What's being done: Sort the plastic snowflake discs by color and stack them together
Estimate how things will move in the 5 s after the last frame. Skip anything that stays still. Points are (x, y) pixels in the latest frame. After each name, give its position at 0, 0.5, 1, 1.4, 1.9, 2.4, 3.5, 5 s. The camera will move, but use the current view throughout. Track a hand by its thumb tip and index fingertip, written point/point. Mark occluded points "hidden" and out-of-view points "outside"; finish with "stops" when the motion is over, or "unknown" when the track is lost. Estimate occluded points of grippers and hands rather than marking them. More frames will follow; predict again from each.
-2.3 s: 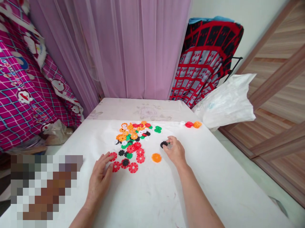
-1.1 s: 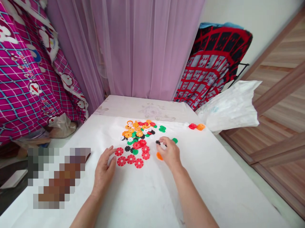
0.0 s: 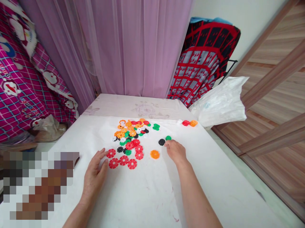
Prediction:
black snowflake disc: (120, 149) (120, 149) (120, 150) (153, 138) (161, 141) stops
red snowflake disc: (139, 155) (139, 155) (139, 155) (139, 155) (139, 155) (139, 155) (149, 140) hidden
red snowflake disc: (139, 149) (139, 149) (139, 149) (139, 149) (139, 149) (139, 149) (139, 149) (148, 142)
left hand: (106, 160)/(108, 153) (105, 159)/(107, 152) (105, 159)/(108, 151) (112, 161)/(113, 151) (113, 160)/(114, 152) stops
right hand: (169, 145)/(164, 147) (151, 146)/(146, 146) (120, 152)/(120, 149) (153, 140)/(153, 138) (164, 141)/(163, 140) (139, 158)/(142, 156) (148, 142)/(148, 143) (147, 144)/(146, 141)

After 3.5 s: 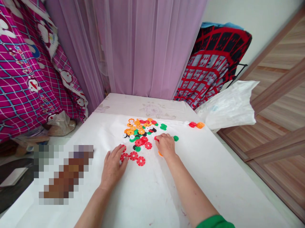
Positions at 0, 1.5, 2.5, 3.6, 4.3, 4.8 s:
red snowflake disc: (148, 146) (156, 141) (156, 141) hidden hidden hidden
red snowflake disc: (139, 142) (139, 142) (159, 136) (156, 142) hidden hidden
red snowflake disc: (141, 161) (141, 161) (141, 161) (145, 155) (150, 147) (151, 143)
left hand: (124, 157)/(126, 148) (125, 157)/(126, 148) (125, 157)/(125, 148) (136, 148)/(132, 136) (123, 143)/(123, 135) (124, 144)/(124, 136)
right hand: (156, 141)/(156, 141) (155, 143)/(154, 140) (159, 141)/(157, 135) (145, 159)/(147, 154) (151, 149)/(149, 148) (152, 146)/(150, 140)

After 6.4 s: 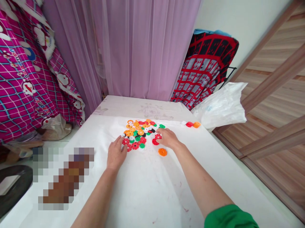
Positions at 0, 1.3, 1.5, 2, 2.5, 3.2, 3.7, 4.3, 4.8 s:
red snowflake disc: (142, 141) (143, 140) (143, 140) (156, 139) (156, 140) (155, 142) hidden hidden hidden
red snowflake disc: hidden hidden hidden (142, 142) (142, 142) (159, 136) (157, 138) (155, 140) hidden
red snowflake disc: (135, 146) (135, 146) (135, 146) (135, 146) (135, 146) (135, 146) (135, 146) (132, 145) (155, 136)
right hand: (159, 140)/(156, 133) (144, 145)/(142, 141) (145, 144)/(143, 140) (157, 142)/(156, 138) (144, 144)/(142, 141) (160, 139)/(158, 133) (152, 140)/(148, 137) (133, 150)/(134, 141) (157, 140)/(155, 133)

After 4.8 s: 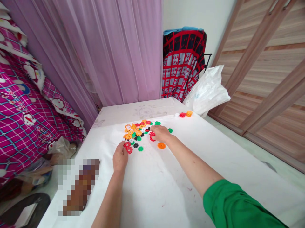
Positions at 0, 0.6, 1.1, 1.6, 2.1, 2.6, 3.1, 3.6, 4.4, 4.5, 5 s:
red snowflake disc: (129, 150) (129, 150) (129, 150) (129, 150) (137, 152) (137, 152) (155, 134) (154, 136) hidden hidden hidden
red snowflake disc: (127, 145) (127, 145) (127, 145) (127, 145) (127, 145) (127, 145) (127, 145) (127, 145) (153, 134) (154, 135) (153, 138)
left hand: (123, 148)/(124, 141) (122, 148)/(124, 142) (124, 157)/(125, 149) (128, 157)/(126, 149) (131, 155)/(132, 147) (125, 150)/(126, 143) (125, 151)/(127, 145) (121, 150)/(124, 143) stops
right hand: (154, 136)/(152, 131) (151, 141)/(148, 141) (158, 161)/(153, 162) (160, 162)/(156, 163) (155, 160)/(151, 161) (136, 155)/(136, 152) (155, 135)/(156, 134) (140, 144)/(140, 144) (153, 136)/(153, 131) (154, 137)/(154, 132) (148, 130)/(149, 128)

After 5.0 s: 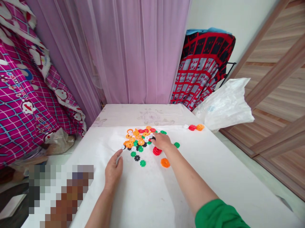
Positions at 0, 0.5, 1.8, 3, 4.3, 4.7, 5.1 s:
red snowflake disc: hidden hidden (144, 142) (145, 143) (157, 141) (158, 149) (155, 151)
orange snowflake disc: (141, 142) (133, 161) (132, 158) stops
left hand: (120, 157)/(121, 151) (126, 160)/(127, 151) (132, 161)/(133, 154) stops
right hand: (152, 140)/(153, 137) (133, 161)/(134, 156) (147, 147)/(146, 147) (147, 143)/(145, 144) (157, 145)/(154, 138) (159, 153)/(155, 143) (156, 154)/(154, 150)

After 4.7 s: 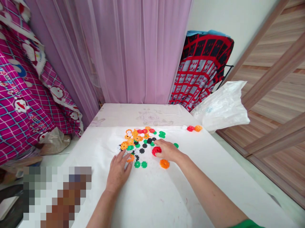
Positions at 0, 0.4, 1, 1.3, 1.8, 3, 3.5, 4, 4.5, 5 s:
red snowflake disc: (152, 130) (152, 130) (151, 130) (151, 130) (159, 148) (154, 152) (156, 151) (156, 151) (156, 151) hidden
red snowflake disc: (144, 131) (144, 131) (144, 131) (144, 131) (144, 131) (144, 131) (144, 131) (146, 130) (159, 147) (157, 151)
right hand: (158, 153)/(154, 144) (155, 154)/(153, 150) (154, 131)/(153, 130) (151, 132)/(151, 128) (160, 152)/(156, 144) (158, 156)/(153, 151) (149, 132)/(145, 131) (147, 133)/(144, 128) (161, 150)/(157, 144) (155, 142)/(153, 141)

